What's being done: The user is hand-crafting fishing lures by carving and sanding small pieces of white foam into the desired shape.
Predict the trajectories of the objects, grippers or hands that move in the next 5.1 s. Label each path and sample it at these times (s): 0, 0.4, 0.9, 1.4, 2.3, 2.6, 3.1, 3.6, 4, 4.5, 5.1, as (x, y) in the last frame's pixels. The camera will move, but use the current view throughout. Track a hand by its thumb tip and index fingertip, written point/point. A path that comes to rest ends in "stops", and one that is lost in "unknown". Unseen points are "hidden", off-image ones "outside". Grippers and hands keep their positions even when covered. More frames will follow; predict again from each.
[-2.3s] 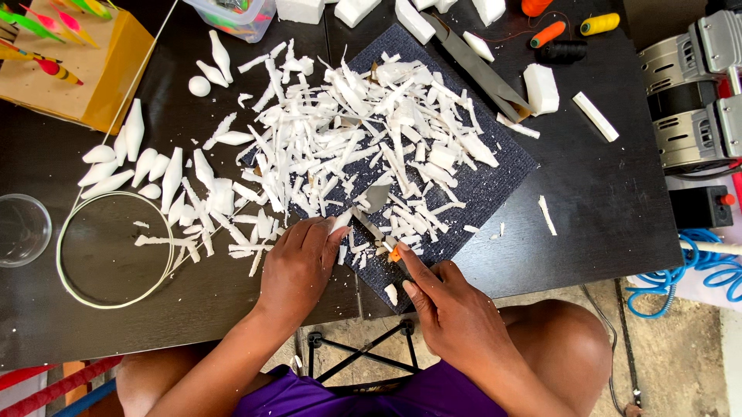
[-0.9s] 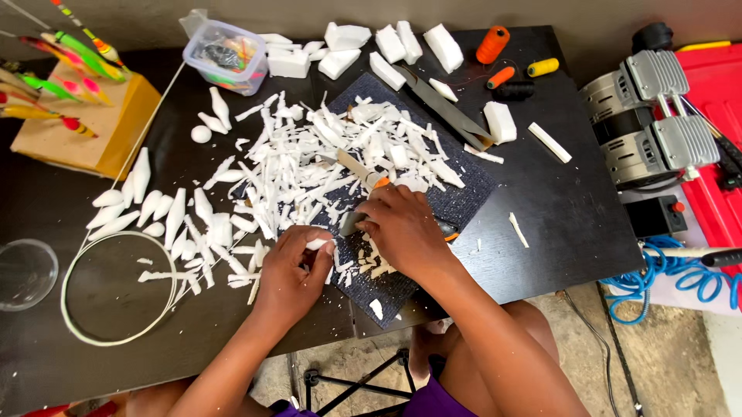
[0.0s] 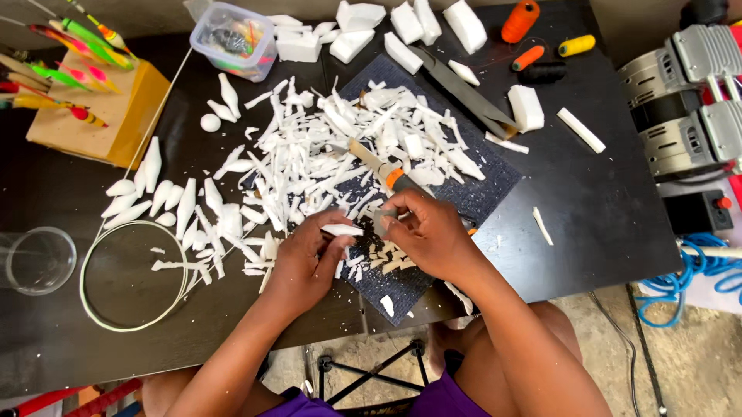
tapered white foam lure body: (342, 231) (349, 231) (349, 237) (351, 240) stops
small gray sandpaper piece: (384, 221) (385, 225) (379, 227) (371, 233) (358, 236) (357, 232) (352, 238) (359, 233) (358, 233) (355, 238) (358, 232)
left hand: (340, 239)/(341, 209) (340, 239)/(345, 222) (345, 246)/(347, 232) (348, 249)/(349, 237) (347, 248)/(346, 242) (346, 249)/(344, 244) (344, 249)/(342, 248) (345, 248)/(344, 245) stops
right hand: (389, 226)/(385, 213) (384, 239)/(385, 223) (383, 239)/(380, 230) (379, 242)/(369, 229) (376, 254)/(359, 242) (378, 247)/(363, 235) (373, 253)/(355, 242) (381, 249)/(362, 234) (379, 251)/(359, 236) (375, 265)/(353, 245) (364, 242)/(358, 237)

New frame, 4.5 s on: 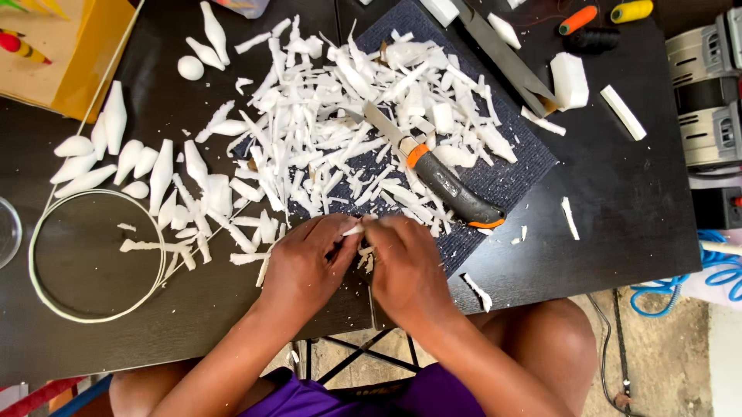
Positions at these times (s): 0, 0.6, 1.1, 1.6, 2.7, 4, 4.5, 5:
small gray sandpaper piece: (366, 220) (373, 215) (371, 214) (372, 213) (365, 218) (390, 206) (370, 214) (369, 210)
right hand: (388, 252)/(364, 228) (380, 227)/(372, 220) (381, 221)/(374, 218) (390, 227)/(373, 221) (383, 230)/(363, 222) (400, 215)/(393, 205) (379, 237)/(368, 222) (379, 234)/(364, 217)

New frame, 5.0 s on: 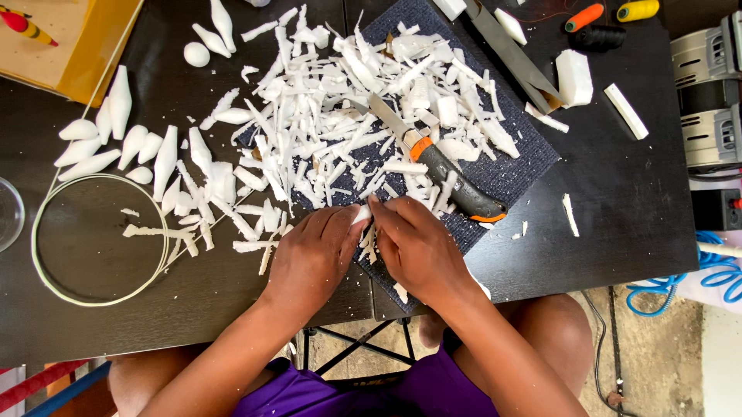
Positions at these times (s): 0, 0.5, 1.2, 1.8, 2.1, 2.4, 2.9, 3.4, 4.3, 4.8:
small gray sandpaper piece: (372, 202) (376, 196) (376, 198) (373, 201) (373, 200) (375, 199) (387, 197) (379, 198) stops
left hand: (360, 222)/(354, 212) (361, 223)/(353, 215) (361, 222)/(353, 214) (359, 221)/(351, 214) (358, 221)/(352, 214) (360, 221)/(352, 214) (357, 221)/(356, 203) (361, 220)/(360, 198) (359, 218)/(353, 208) (360, 216)/(352, 209)
right hand: (381, 225)/(367, 208) (384, 222)/(368, 208) (393, 222)/(376, 207) (387, 226)/(373, 215) (388, 228)/(372, 216) (390, 227)/(374, 211) (393, 222)/(383, 199) (388, 221)/(375, 202) (386, 217)/(373, 199) (388, 223)/(373, 209)

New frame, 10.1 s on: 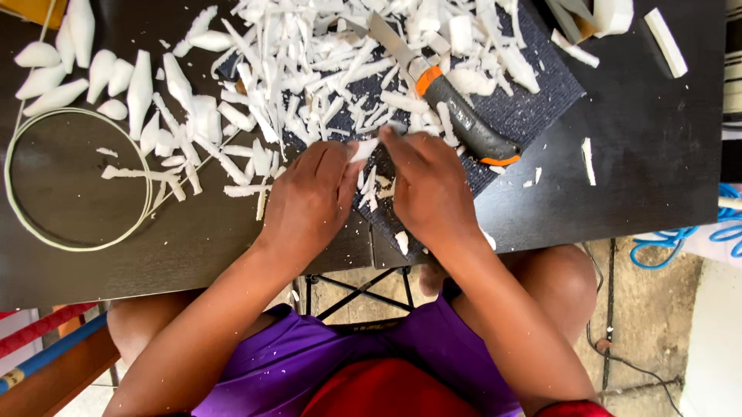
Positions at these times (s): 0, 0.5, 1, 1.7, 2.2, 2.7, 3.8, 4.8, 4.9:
small gray sandpaper piece: (392, 130) (386, 131) (374, 138) (371, 138) (365, 143) (371, 134) (388, 128) (379, 139) (378, 133)
right hand: (403, 160)/(382, 134) (398, 157)/(382, 134) (393, 167)/(372, 150) (391, 168)/(370, 149) (382, 167)/(364, 155) (392, 161)/(369, 143) (403, 153)/(388, 127) (389, 166)/(376, 140) (387, 158)/(376, 131)

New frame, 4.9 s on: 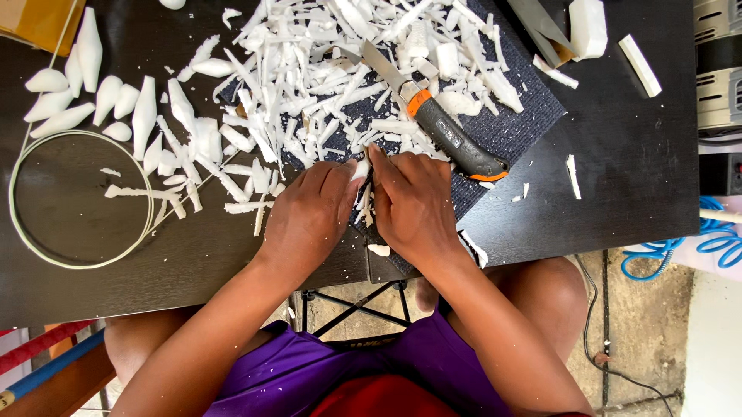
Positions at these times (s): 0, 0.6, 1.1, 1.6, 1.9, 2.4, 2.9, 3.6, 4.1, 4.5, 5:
tapered white foam lure body: (361, 169) (352, 169) (353, 170) (357, 170) (355, 171) (356, 170) (360, 167) (360, 168) (363, 166) (365, 166) (383, 194)
small gray sandpaper piece: (371, 153) (362, 162) (363, 159) (366, 157) (364, 158) (369, 154) (379, 151) (375, 155) (383, 148) (397, 148) (406, 167)
left hand: (359, 180)/(350, 172) (354, 178)/(345, 174) (353, 179)/(346, 174) (353, 180)/(343, 177) (354, 179)/(342, 180) (353, 181)/(343, 178) (356, 179)/(347, 172) (357, 179)/(351, 167) (359, 178)/(351, 169) (356, 177)/(351, 164) (369, 209)/(369, 193)
right hand: (381, 176)/(369, 151) (374, 190)/(359, 165) (374, 185)/(361, 162) (385, 179)/(364, 161) (385, 180)/(363, 163) (394, 175)/(369, 160) (399, 178)/(378, 153) (392, 184)/(373, 159) (403, 177)/(382, 147) (408, 171)/(400, 136) (396, 199)/(410, 157)

